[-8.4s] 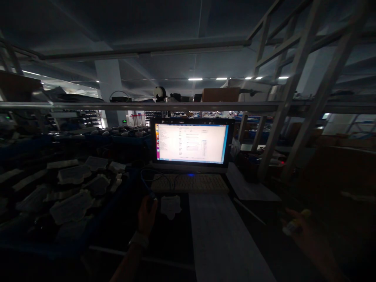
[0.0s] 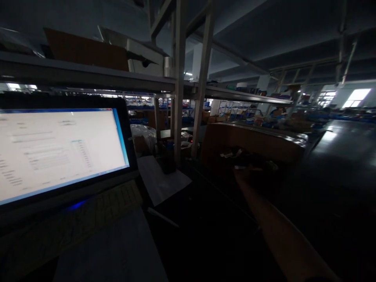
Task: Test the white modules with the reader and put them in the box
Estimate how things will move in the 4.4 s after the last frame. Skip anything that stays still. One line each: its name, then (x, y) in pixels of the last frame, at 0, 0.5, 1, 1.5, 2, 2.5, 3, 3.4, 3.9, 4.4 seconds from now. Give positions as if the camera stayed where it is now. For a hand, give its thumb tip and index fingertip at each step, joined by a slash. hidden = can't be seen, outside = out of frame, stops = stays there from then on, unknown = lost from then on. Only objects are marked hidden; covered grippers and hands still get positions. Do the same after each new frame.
white plastic module: hidden hidden (136, 250) outside outside outside outside outside outside outside
yellow and white marker: (247, 168) (231, 189) (186, 248) (132, 270) (167, 232) (177, 232) (178, 230) (179, 229) stops

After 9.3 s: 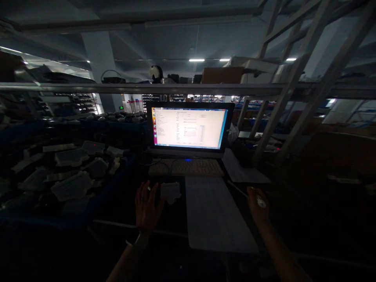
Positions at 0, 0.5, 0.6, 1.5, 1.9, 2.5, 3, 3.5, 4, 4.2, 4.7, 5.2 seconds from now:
reader probe with blue cable: (147, 187) (146, 186) (147, 186) (163, 184) stops
yellow and white marker: (261, 202) (259, 201) (260, 201) (259, 200) (282, 197) stops
left hand: (160, 196)/(156, 185) (155, 186)/(149, 187) (154, 186)/(150, 186) (164, 187)/(164, 183) (163, 190)/(162, 185) stops
right hand: (248, 187)/(250, 193) (248, 187)/(250, 193) (247, 187)/(250, 193) (247, 187)/(249, 193) (265, 189)/(273, 187) (268, 200)/(270, 191) stops

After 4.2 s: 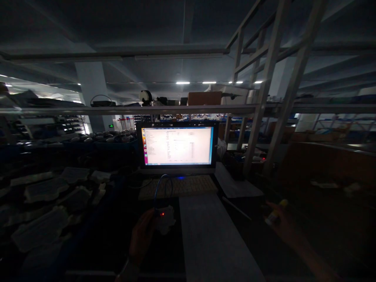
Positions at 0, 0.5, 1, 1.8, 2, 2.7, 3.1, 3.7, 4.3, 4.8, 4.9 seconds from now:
reader probe with blue cable: (156, 211) (156, 211) (156, 211) (156, 212) (145, 211) (139, 210) stops
yellow and white marker: (276, 212) (277, 214) (277, 213) (278, 214) (278, 214) (280, 214) (280, 214) (279, 216) (280, 216) (255, 210) (251, 210)
left hand: (155, 219)/(156, 211) (155, 218)/(156, 212) (155, 218)/(157, 212) (155, 218)/(156, 211) (149, 216)/(146, 210) (143, 214)/(139, 210) stops
right hand: (266, 217)/(266, 205) (266, 216)/(266, 205) (265, 215)/(266, 205) (265, 215)/(267, 205) (265, 214)/(267, 204) (265, 214)/(269, 205) (266, 214)/(269, 205) (266, 215)/(268, 206) (272, 215)/(269, 207) (259, 209)/(243, 203) (253, 207)/(239, 203)

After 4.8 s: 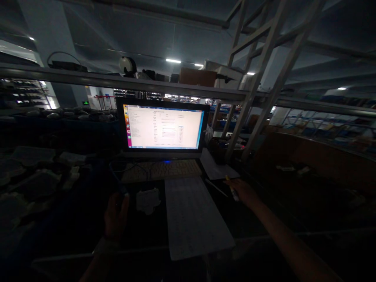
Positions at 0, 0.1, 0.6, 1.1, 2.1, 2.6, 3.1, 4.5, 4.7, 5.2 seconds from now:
yellow and white marker: (232, 189) (229, 189) (220, 182) (216, 174) (215, 180) (213, 181) (212, 182) (204, 176) stops
thin white pen: (217, 188) (217, 188) (211, 188) (209, 187) hidden hidden hidden hidden hidden hidden
right hand: (235, 188)/(223, 184) (231, 187)/(219, 184) (227, 180)/(217, 177) (215, 174)/(216, 177) (220, 171)/(215, 176) (217, 171)/(211, 175) (215, 172)/(211, 175) (195, 172)/(197, 178) (195, 178)/(199, 181) (195, 180)/(199, 183)

